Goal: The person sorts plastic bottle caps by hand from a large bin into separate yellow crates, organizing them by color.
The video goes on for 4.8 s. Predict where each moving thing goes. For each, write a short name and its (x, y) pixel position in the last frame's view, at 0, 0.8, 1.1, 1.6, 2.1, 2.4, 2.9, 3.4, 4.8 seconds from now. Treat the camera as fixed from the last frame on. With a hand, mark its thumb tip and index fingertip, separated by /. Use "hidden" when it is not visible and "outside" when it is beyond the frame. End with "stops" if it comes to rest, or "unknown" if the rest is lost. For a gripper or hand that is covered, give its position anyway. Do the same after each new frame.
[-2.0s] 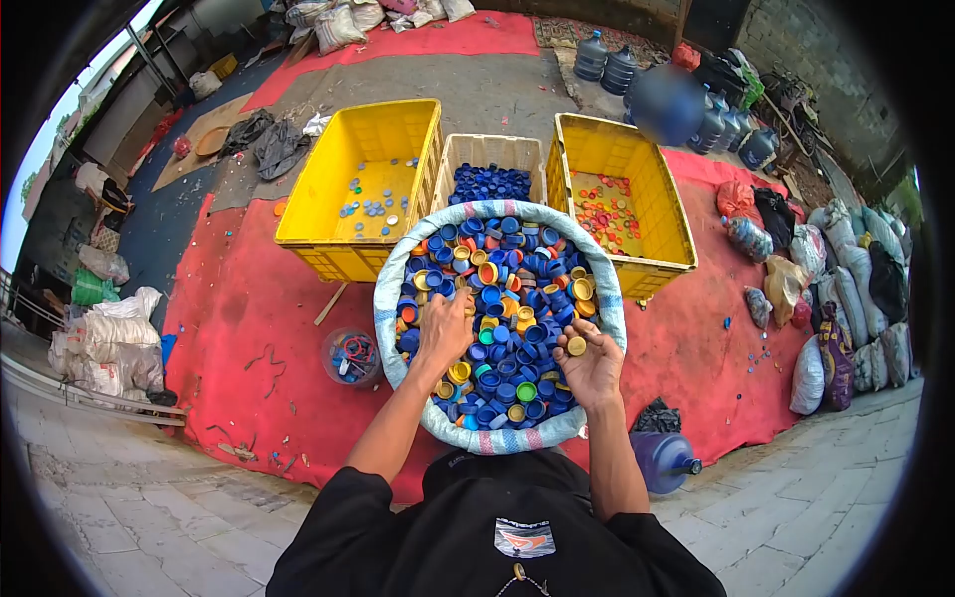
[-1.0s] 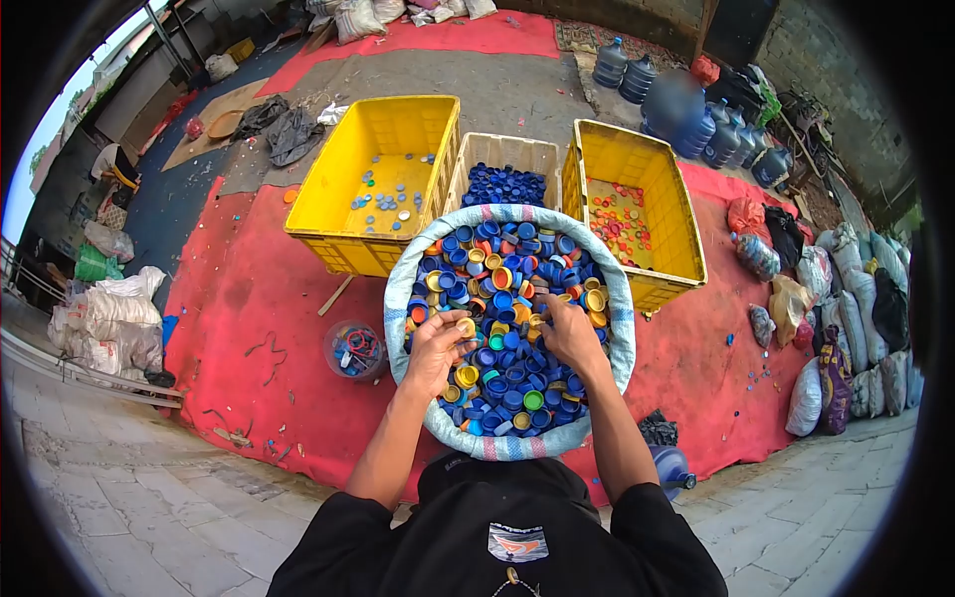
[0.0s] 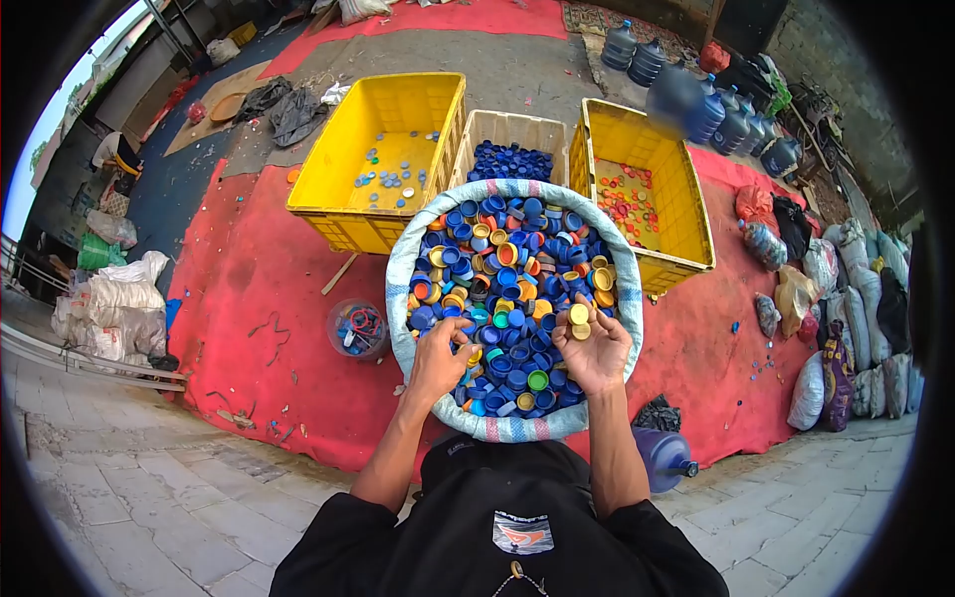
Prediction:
gold bottle caps: (579, 321) (567, 366) (561, 365) (543, 347) (676, 277) hidden hidden hidden hidden
yellow and gold bottle caps: (472, 355) (475, 343) (476, 338) (487, 331) (631, 247) hidden hidden hidden hidden
left hand: (477, 350)/(466, 326) (478, 364)/(460, 336) (486, 344)/(473, 331) (474, 307)/(508, 308) (623, 212)/(649, 235) (613, 157)/(613, 173) (452, 291)/(471, 306) (427, 334)/(431, 333) (477, 294)/(469, 272)
right hand: (603, 306)/(580, 295) (592, 346)/(566, 343) (583, 348)/(558, 340) (548, 338)/(540, 322) (693, 276)/(681, 257) (701, 253)/(698, 243) (611, 327)/(623, 303) (547, 324)/(551, 288) (579, 334)/(577, 298)

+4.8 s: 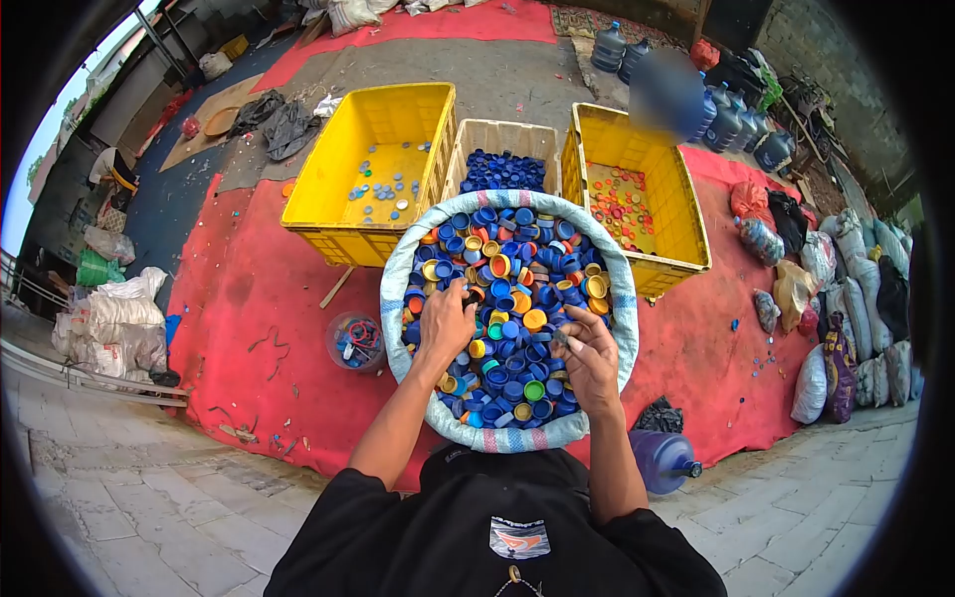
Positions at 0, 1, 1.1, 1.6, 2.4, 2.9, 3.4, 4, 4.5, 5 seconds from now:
dark grey bottle caps: (472, 297) (446, 309) (429, 322) hidden hidden hidden hidden hidden (519, 339) (527, 338)
gold and black bottle caps: (561, 343) (552, 385) (538, 390) hidden hidden (470, 365) (541, 372) (562, 373) (581, 363) (583, 362)
left hand: (471, 307)/(463, 285) (443, 307)/(448, 288) (419, 317)/(435, 302) (392, 349)/(393, 349) (407, 351)/(401, 347) (432, 370)/(419, 351) (454, 387)/(445, 366) (446, 377)/(441, 360) (521, 334)/(526, 333) (544, 280)/(538, 265)
right hand: (572, 344)/(570, 309) (560, 360)/(556, 380) (529, 361)/(536, 378) (471, 365)/(462, 351) (453, 387)/(450, 364) (466, 370)/(473, 353) (540, 370)/(541, 364) (562, 371)/(560, 365) (581, 363)/(574, 353) (584, 361)/(575, 351)

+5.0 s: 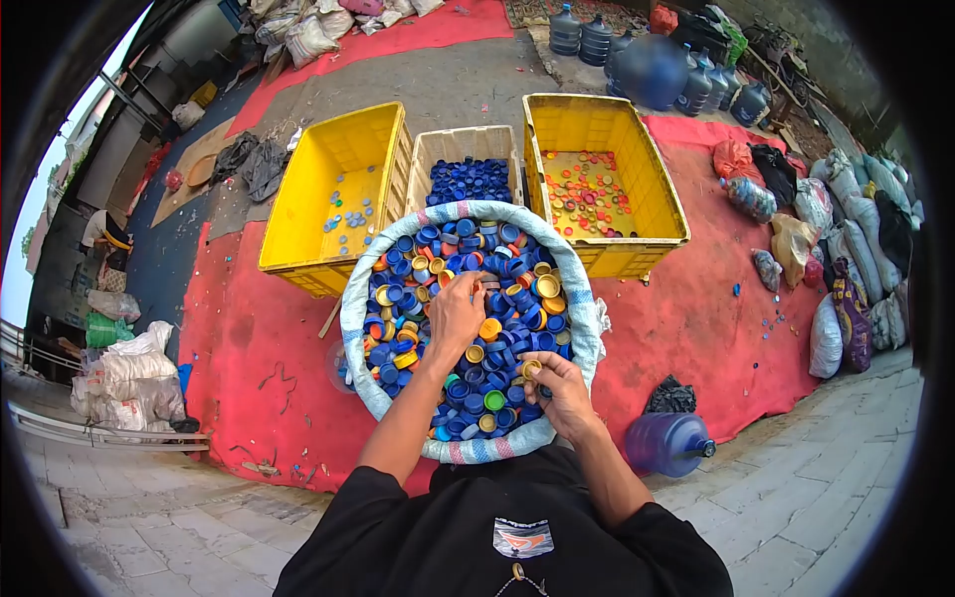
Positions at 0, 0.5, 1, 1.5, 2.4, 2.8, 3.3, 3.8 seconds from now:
dark grey bottle caps: (470, 352) (476, 351) (483, 349) (470, 364) (511, 352) (586, 277) hidden hidden
gold and black bottle caps: (531, 369) (537, 376) hidden hidden (548, 368) (627, 311) hidden hidden
left hand: (485, 290)/(478, 275) (483, 292)/(478, 273) (464, 349)/(478, 336) (449, 357)/(458, 359) (498, 338)/(521, 332) (577, 246)/(593, 250) (486, 209)/(511, 212) (428, 348)/(432, 349)
right hand: (530, 367)/(522, 358) (537, 374)/(532, 363) (480, 377)/(495, 330) (457, 382)/(465, 344) (554, 373)/(541, 338) (650, 292)/(630, 281) (633, 276)/(648, 264) (547, 340)/(551, 312)

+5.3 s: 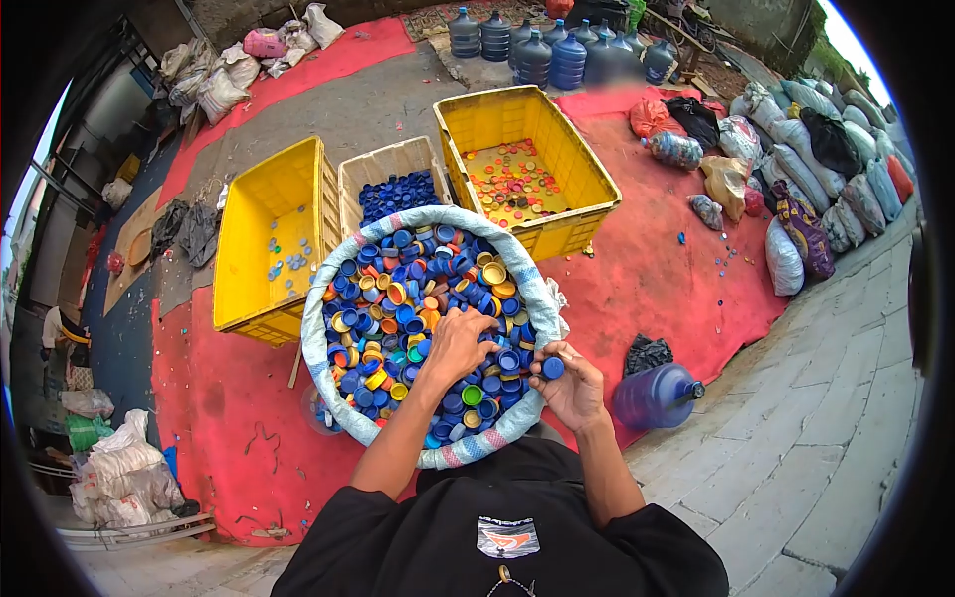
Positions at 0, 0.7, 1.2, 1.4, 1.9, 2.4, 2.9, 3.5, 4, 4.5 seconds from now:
blue bottle caps: (552, 367) (536, 362) (504, 363) (504, 362) (560, 350) (557, 366) (504, 347) hidden hidden hidden
blue bottle caps: hidden (420, 339) (392, 397) hidden hidden hidden (444, 368) hidden hidden hidden
left hand: (495, 350)/(494, 328) (427, 343)/(423, 327) (375, 374)/(389, 376) (398, 369)/(403, 376) (497, 362)/(493, 346) (503, 349)/(497, 338) (438, 350)/(450, 340) (293, 201)/(349, 211) (362, 344)/(383, 366) (406, 377)/(419, 383)
right hand: (566, 355)/(550, 347) (510, 366)/(517, 349) (502, 374)/(505, 339) (499, 375)/(504, 340) (578, 333)/(551, 323) (579, 352)/(553, 340) (523, 352)/(498, 323) (438, 171)/(423, 180) (536, 331)/(525, 324) (530, 343)/(526, 329)

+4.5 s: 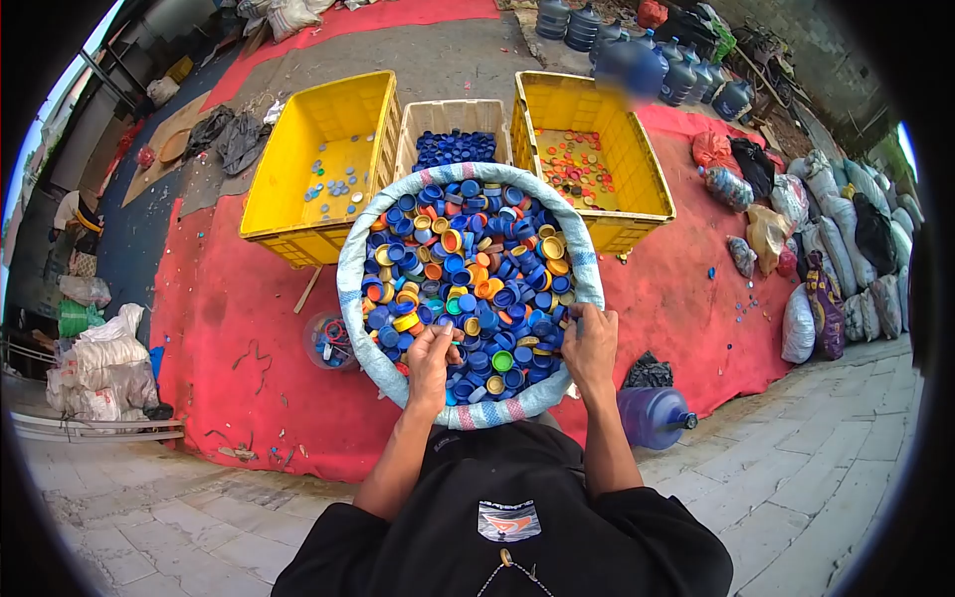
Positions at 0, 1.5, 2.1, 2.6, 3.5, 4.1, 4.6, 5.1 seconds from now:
gold and yellow bottle caps: hidden (613, 349) (603, 363) (601, 365) (572, 304) (554, 268) (553, 346) (543, 357)
gold and yellow bottle caps: hidden hidden hidden (552, 298) (459, 328) (434, 323) hidden hidden
left hand: (446, 326)/(457, 336) (548, 311)/(563, 275) (559, 313)/(562, 270) (557, 310)/(545, 275) (448, 309)/(456, 310) (430, 303)/(439, 294) (452, 262)/(425, 245) (476, 258)/(448, 237)
right hand: (575, 324)/(575, 310) (629, 337)/(617, 313) (607, 338)/(602, 319) (602, 341)/(599, 322) (544, 263)/(558, 227) (550, 277)/(571, 249) (579, 323)/(546, 315) (563, 321)/(537, 327)

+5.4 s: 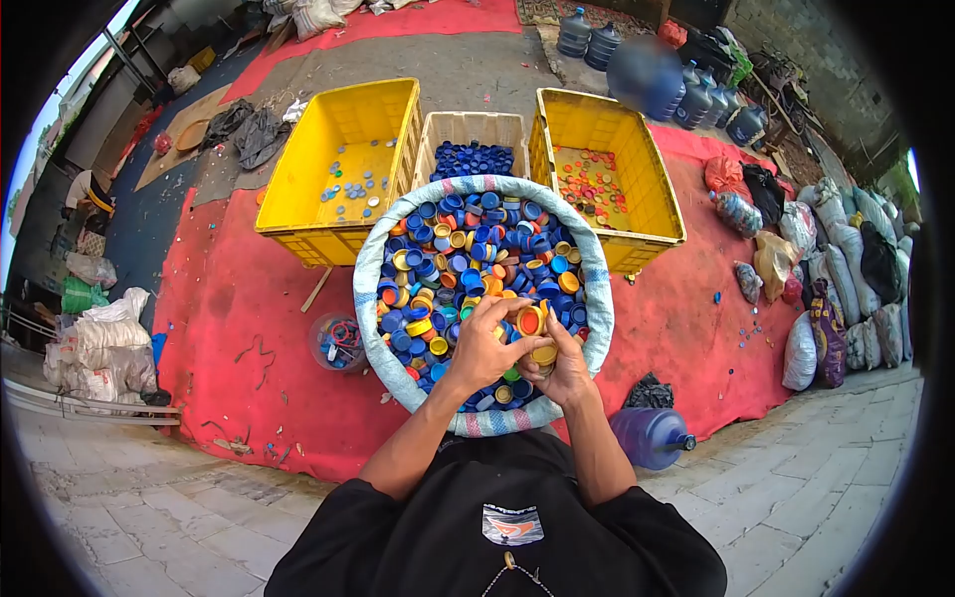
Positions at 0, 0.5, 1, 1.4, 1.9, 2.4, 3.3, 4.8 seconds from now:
gold and yellow bottle caps: (543, 354) (528, 349) (531, 350) (526, 350) (522, 349) (547, 333) (644, 260) hidden
gold and yellow bottle caps: hidden (485, 357) (475, 361) (467, 347) (470, 347) (463, 327) (601, 235) hidden
orange cap nested in yellow cap: (528, 319) (505, 322) (494, 329) (491, 331) (492, 334) hidden hidden hidden
left hand: (542, 341)/(525, 300) (498, 322)/(508, 311) (487, 332)/(500, 311) (488, 347)/(492, 312) (493, 351)/(495, 318) (452, 307)/(470, 302) (596, 211)/(611, 216) (481, 346)/(472, 331)
right hand: (553, 313)/(528, 323) (517, 321)/(511, 327) (501, 338)/(510, 326) (495, 337)/(498, 338) (497, 342)/(500, 341) (553, 313)/(542, 302) (668, 248)/(643, 239) (555, 318)/(559, 295)

